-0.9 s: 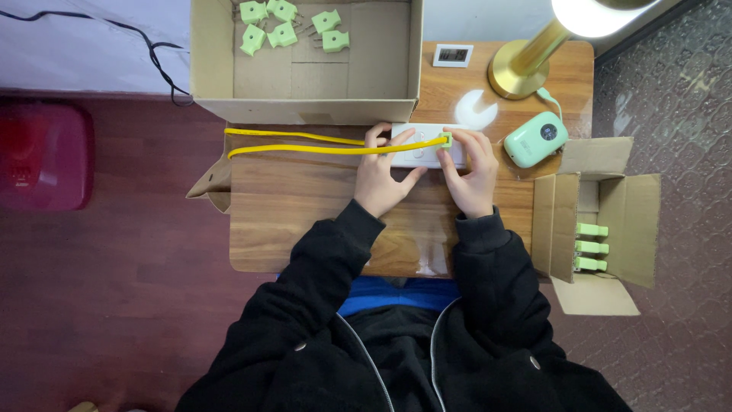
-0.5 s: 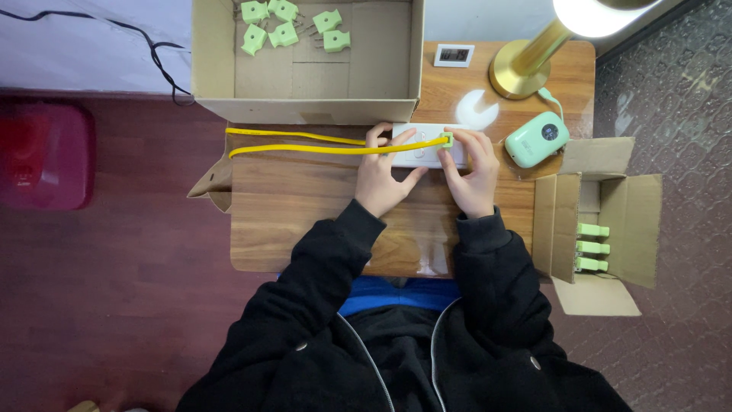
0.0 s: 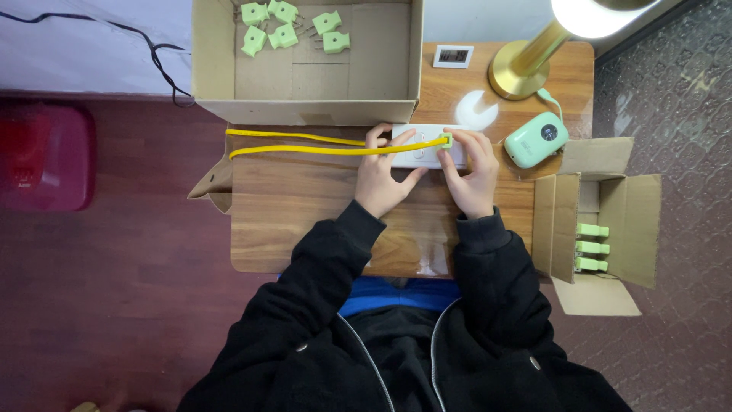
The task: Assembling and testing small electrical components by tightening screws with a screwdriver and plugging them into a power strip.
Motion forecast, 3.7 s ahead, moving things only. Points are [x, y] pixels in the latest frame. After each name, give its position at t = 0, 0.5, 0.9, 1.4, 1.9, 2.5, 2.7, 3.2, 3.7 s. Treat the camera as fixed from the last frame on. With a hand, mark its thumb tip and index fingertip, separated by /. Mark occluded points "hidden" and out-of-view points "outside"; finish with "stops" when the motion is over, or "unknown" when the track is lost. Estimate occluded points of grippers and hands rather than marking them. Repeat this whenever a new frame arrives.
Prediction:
left hand: [426, 170]/[413, 129] [426, 170]/[413, 130] [427, 169]/[414, 130] [426, 169]/[423, 136] [426, 167]/[425, 137] [425, 168]/[425, 152] [425, 168]/[426, 151] [426, 168]/[419, 132] [424, 167]/[417, 132]

